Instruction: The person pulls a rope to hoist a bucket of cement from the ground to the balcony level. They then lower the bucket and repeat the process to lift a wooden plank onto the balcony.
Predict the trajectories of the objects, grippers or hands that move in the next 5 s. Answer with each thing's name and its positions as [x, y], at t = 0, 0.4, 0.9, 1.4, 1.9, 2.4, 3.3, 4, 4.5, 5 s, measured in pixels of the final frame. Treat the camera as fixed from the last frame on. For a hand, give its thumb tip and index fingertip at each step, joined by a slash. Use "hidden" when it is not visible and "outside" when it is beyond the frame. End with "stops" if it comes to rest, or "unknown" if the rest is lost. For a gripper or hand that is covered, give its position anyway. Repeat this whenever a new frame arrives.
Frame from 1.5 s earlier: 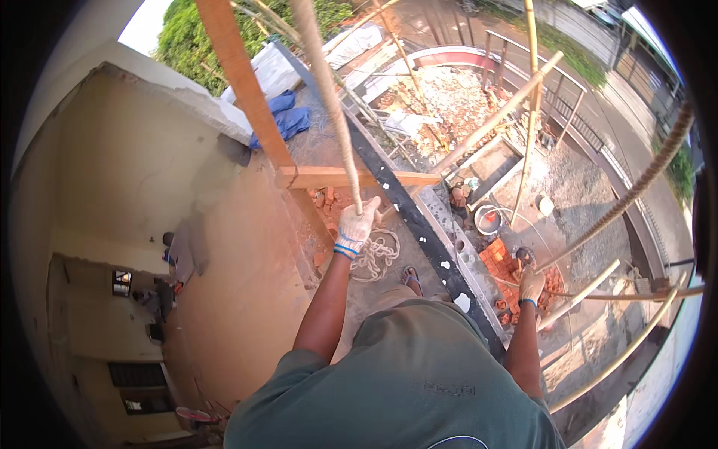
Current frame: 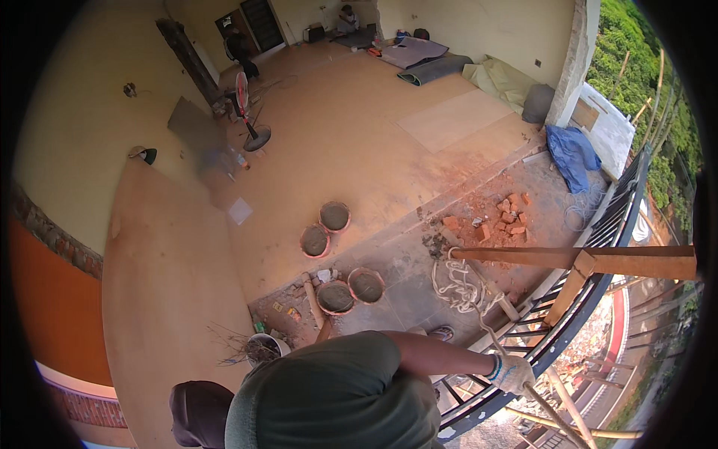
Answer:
thick beige hoisting rope: [541, 402] [536, 407] [585, 326] outside outside [477, 446] outside [500, 445] [489, 448] [568, 297]
left hand: [526, 398]/[518, 391] [530, 385]/[527, 382] [567, 349]/[562, 346] [582, 310]/[581, 306] [585, 311]/[583, 309] [582, 317]/[583, 312] [582, 313]/[582, 309] [583, 316]/[582, 315] [576, 306]/[582, 304] [560, 326]/[560, 325]
right hand: [467, 435]/[458, 439] outside outside [465, 441]/[455, 440] [479, 423]/[468, 422] [485, 412]/[477, 413] [497, 421]/[489, 419] [502, 418]/[493, 416] [496, 417]/[491, 419] [440, 428]/[436, 430]

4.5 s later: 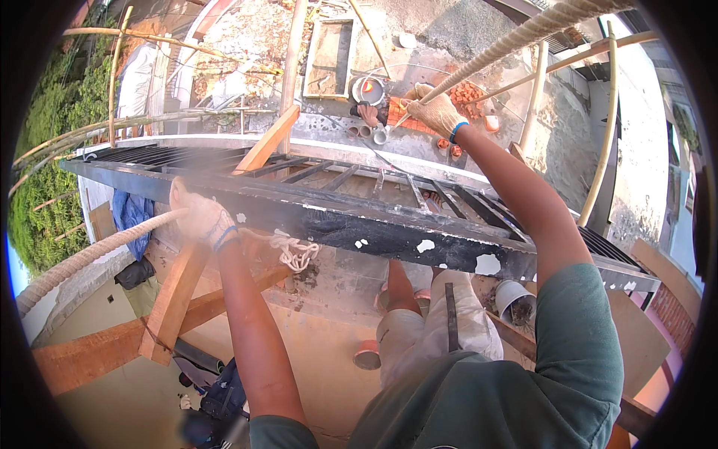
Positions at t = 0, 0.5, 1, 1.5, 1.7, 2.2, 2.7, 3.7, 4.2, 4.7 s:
thick beige hoisting rope: [454, 80] [189, 251] [236, 278] [339, 26] [473, 57] hidden hidden [467, 108] [218, 185] [175, 277]
left hand: [188, 191]/[180, 179] [220, 208]/[221, 197] [292, 237]/[293, 233] [343, 243]/[339, 237] [334, 253]/[340, 241] unknown
right hand: [403, 103]/[408, 101] [476, 180]/[478, 171] [463, 197]/[455, 188] unknown

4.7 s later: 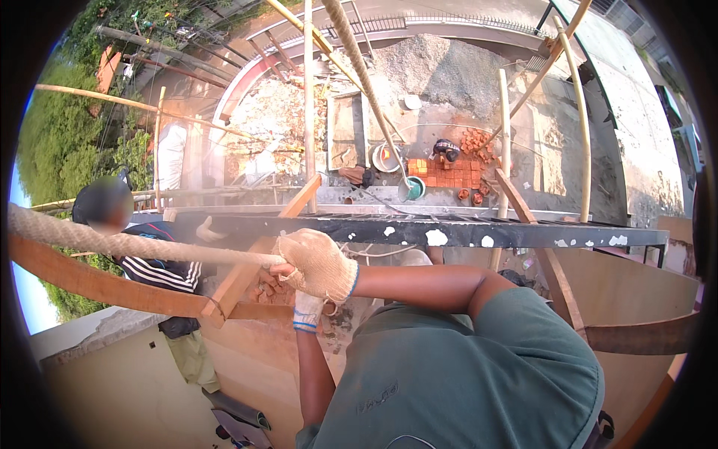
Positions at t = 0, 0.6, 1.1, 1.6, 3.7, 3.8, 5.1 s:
thick beige hoisting rope: [241, 258] [225, 232] [267, 176] [281, 165] outside outside [297, 221]
pair of green plastic buckets: [413, 189] [395, 179] [407, 175] [432, 170] [304, 283] [298, 296] [298, 313]
left hand: [322, 272]/[305, 259] [310, 253]/[303, 244] [281, 209]/[266, 187] [338, 239]/[331, 222] outside outside [329, 331]/[332, 330]
right hand: [270, 272]/[284, 257] [243, 289]/[240, 245] [311, 254]/[319, 248] [283, 205]/[286, 198] [89, 394]/[97, 394] [109, 415]/[121, 419] outside

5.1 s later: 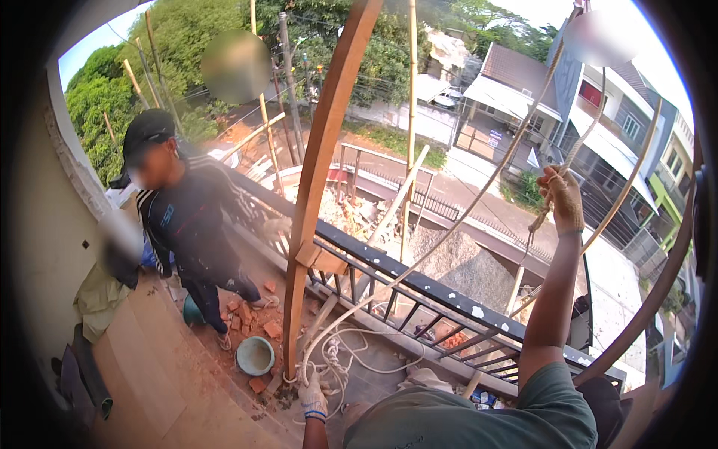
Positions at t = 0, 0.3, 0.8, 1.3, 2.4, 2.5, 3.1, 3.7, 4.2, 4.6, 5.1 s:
thick beige hoisting rope: [449, 233] [584, 101] [350, 303] [362, 268] [405, 261] [418, 250] [435, 244] [398, 237] [397, 265] [415, 284] [439, 240]
left hand: [317, 373]/[317, 376] [322, 350]/[321, 350] [351, 323]/[351, 326] [368, 301]/[362, 300] [421, 298]/[418, 298] [424, 292]/[420, 291] [423, 284]/[419, 284] [399, 273]/[395, 278] [386, 293]/[379, 296] [382, 308]/[379, 309] [412, 258]/[407, 255]
right hand: [557, 168]/[551, 170] [567, 127]/[562, 129] [516, 154]/[512, 168] [482, 238]/[481, 243] [456, 243]/[455, 251] [451, 251]/[451, 254] [467, 238]/[466, 234] [444, 231]/[444, 234] [455, 254]/[456, 262] [472, 286]/[473, 279] [517, 343]/[516, 341]

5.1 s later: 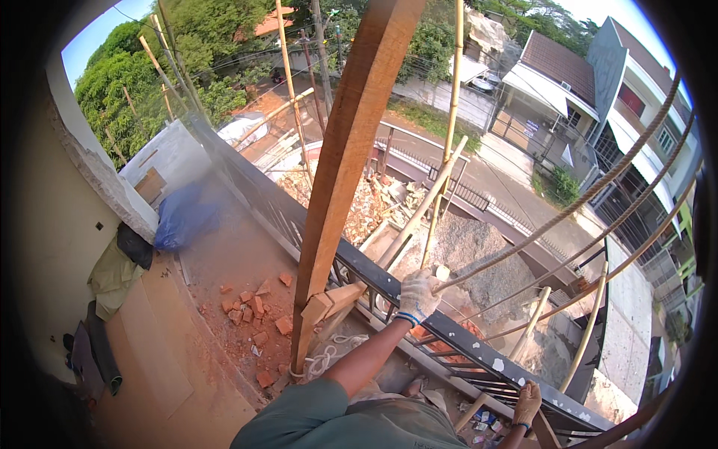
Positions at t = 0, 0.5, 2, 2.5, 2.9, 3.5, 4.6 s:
thick beige hoisting rope: [471, 273] [384, 207] [437, 175] [444, 190] [463, 175] [459, 203] [322, 229]
left hand: [438, 290]/[433, 285] [381, 255]/[366, 256] [358, 271]/[349, 279] [367, 265]/[357, 270] [374, 261]/[360, 262] [364, 260]/[349, 265] [360, 263]/[344, 267]
right hand: [527, 385]/[526, 381] [543, 377]/[541, 381] [540, 383]/[539, 387] [540, 380]/[538, 385] [538, 378]/[538, 382] [550, 385]/[549, 391] [550, 387]/[550, 390]

